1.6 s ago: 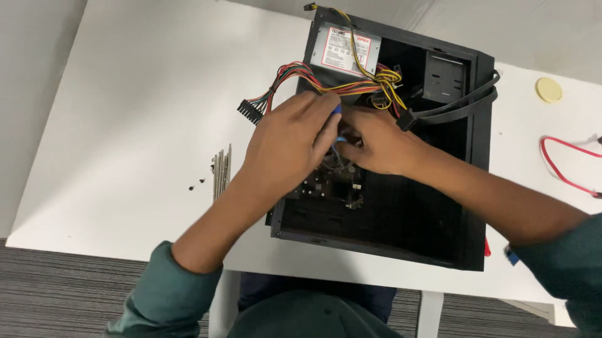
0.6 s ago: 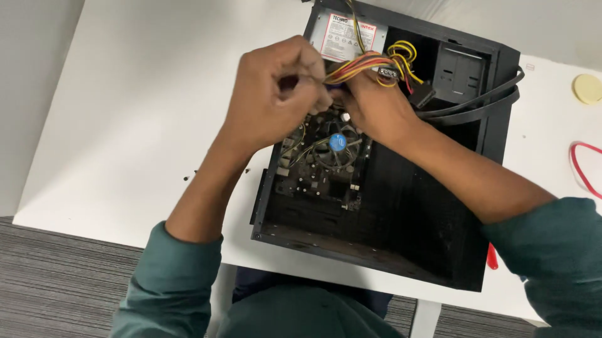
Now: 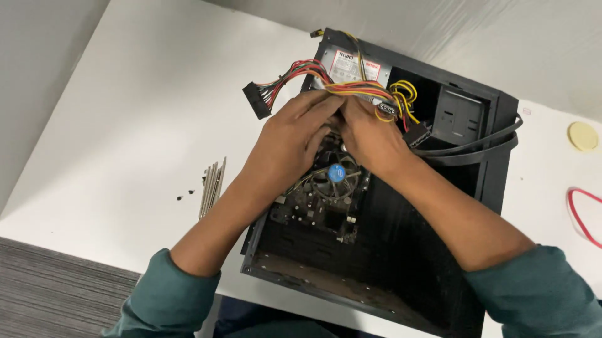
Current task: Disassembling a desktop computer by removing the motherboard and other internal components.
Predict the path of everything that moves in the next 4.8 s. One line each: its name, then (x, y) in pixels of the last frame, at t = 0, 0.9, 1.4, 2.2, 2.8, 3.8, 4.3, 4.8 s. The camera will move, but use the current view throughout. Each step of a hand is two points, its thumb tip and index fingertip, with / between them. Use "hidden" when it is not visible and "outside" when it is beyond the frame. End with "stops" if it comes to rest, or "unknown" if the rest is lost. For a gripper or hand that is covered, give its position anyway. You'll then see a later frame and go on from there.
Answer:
left hand: (327, 131)/(343, 94) (325, 108)/(328, 98) (321, 114)/(328, 103) (329, 114)/(327, 102) (325, 108)/(323, 102) (335, 107)/(331, 99) (328, 108)/(329, 100) (333, 114)/(326, 104)
right hand: (341, 118)/(339, 103) (333, 120)/(333, 104) (329, 124)/(334, 113) (337, 123)/(338, 103) (339, 125)/(341, 112) (336, 123)/(341, 103) (332, 124)/(336, 97) (336, 127)/(336, 104)

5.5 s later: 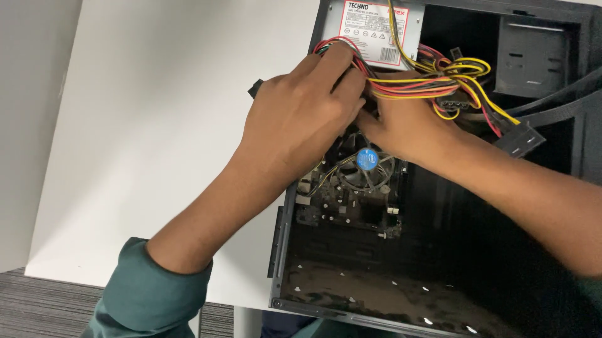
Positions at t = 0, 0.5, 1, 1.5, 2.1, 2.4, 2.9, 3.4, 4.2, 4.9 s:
blue-handled screwdriver: hidden hidden (362, 92) (362, 98) (371, 126) (364, 181) (339, 324) (386, 262) (377, 258) (379, 254)
left hand: (351, 97)/(346, 83) (352, 98)/(348, 89) (361, 104)/(354, 83) (368, 113)/(361, 91) (389, 176)/(382, 148) (370, 230)/(354, 203) outside (363, 268)/(350, 253) (357, 261)/(359, 244) (346, 263)/(331, 244)
right hand: (359, 115)/(358, 90) (364, 114)/(364, 94) (362, 115)/(358, 77) (371, 124)/(364, 93) (364, 150)/(356, 136) (370, 182)/(358, 180) (534, 244)/(509, 239) (570, 185)/(572, 178) (551, 187)/(561, 175) outside

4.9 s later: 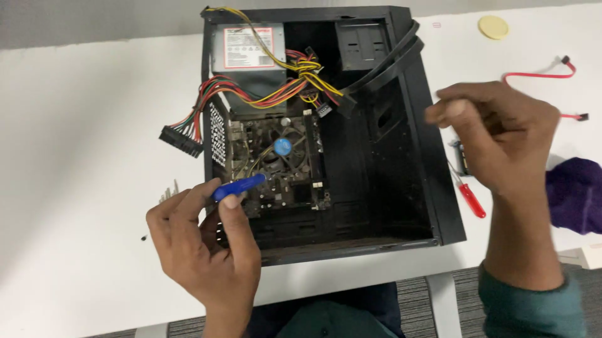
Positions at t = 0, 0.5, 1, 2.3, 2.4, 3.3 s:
blue-handled screwdriver: (254, 181) (210, 173) (217, 171) (216, 163) stops
left hand: (230, 193)/(215, 183) (187, 203)/(173, 192) (202, 185)/(191, 179) (193, 178)/(177, 173) stops
right hand: (466, 93)/(458, 84) (301, 187)/(245, 133) (301, 177)/(253, 138) (301, 164)/(253, 125) stops

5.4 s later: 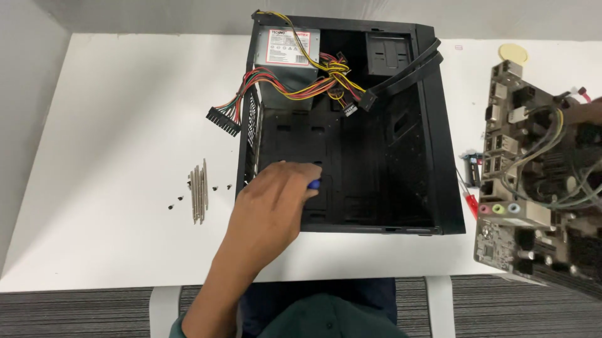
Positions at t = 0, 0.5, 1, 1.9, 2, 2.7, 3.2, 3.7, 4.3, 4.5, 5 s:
blue-handled screwdriver: (314, 184) (257, 166) (237, 158) (236, 166) (233, 169) (153, 292) (214, 232) (240, 234) (271, 237) (312, 230) (324, 213)
motherboard with CPU fan: hidden (522, 189) (479, 188) (477, 190) (477, 189) (473, 201) (473, 201) (473, 201) (473, 201) (473, 201) (489, 199)
black computer case: (346, 127) (346, 127) (346, 127) (346, 127) (346, 127) (342, 142) (331, 112) (326, 94) (331, 127) stops
left hand: (312, 190)/(313, 176) (220, 205)/(191, 200) (212, 179)/(195, 176) (219, 189)/(200, 190) (208, 196)/(189, 194) (156, 258)/(140, 243) (254, 214)/(222, 199) (253, 172)/(226, 166) (333, 250)/(312, 234) (368, 256)/(355, 231) (357, 242)/(358, 225)

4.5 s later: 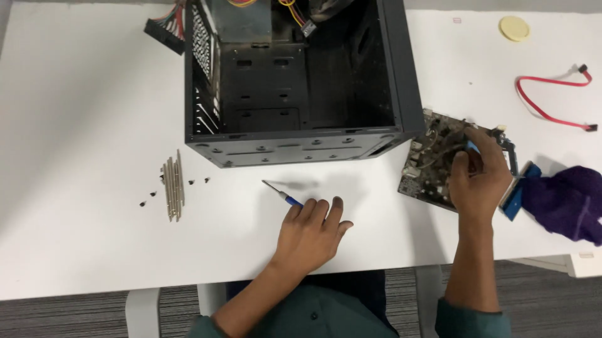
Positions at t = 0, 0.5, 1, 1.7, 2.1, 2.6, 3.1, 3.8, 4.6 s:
blue-handled screwdriver: (293, 201) (306, 186) (268, 187) (280, 199) (267, 201) (246, 195) stops
motherboard with CPU fan: (451, 164) (469, 161) (467, 186) (362, 213) (344, 204) (311, 201) (303, 199) stops
left hand: (350, 226)/(336, 201) (340, 214)/(341, 197) (283, 219)/(286, 204) (267, 224)/(261, 193) (245, 229)/(250, 200) (262, 213)/(252, 208) (263, 214)/(255, 217) stops
right hand: (460, 154)/(471, 128) (449, 175)/(471, 117) (458, 194)/(496, 151) (358, 212)/(391, 184) (342, 209)/(381, 189) (368, 211)/(378, 191) (361, 219)/(351, 193) (357, 229)/(362, 199) (341, 211)/(341, 177)

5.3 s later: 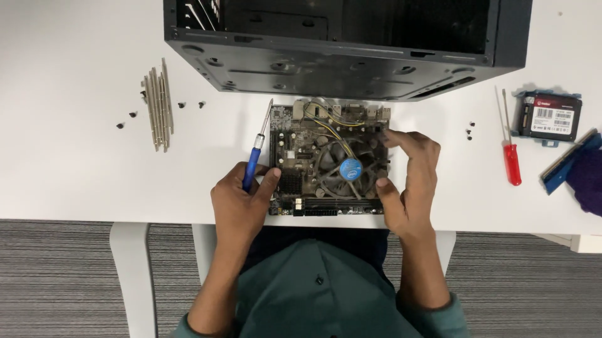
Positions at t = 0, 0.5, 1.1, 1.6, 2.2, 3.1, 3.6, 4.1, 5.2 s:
blue-handled screwdriver: (257, 150) (257, 150) (255, 151) (257, 150) (256, 151) (258, 151) (251, 149) (238, 151) (295, 203)
left hand: (277, 170)/(266, 177) (276, 169)/(265, 177) (275, 171)/(263, 180) (275, 170)/(264, 179) (275, 172)/(263, 181) (272, 175)/(266, 171) (270, 178)/(260, 170) (256, 169)/(251, 166) (297, 212)/(292, 214)
right hand: (378, 176)/(389, 134) (372, 178)/(388, 136) (363, 183)/(371, 138) (360, 181)/(372, 140) (363, 180)/(379, 135) (331, 199)/(354, 142) (332, 194)/(351, 143) (330, 204)/(354, 144) (386, 213)/(399, 203)

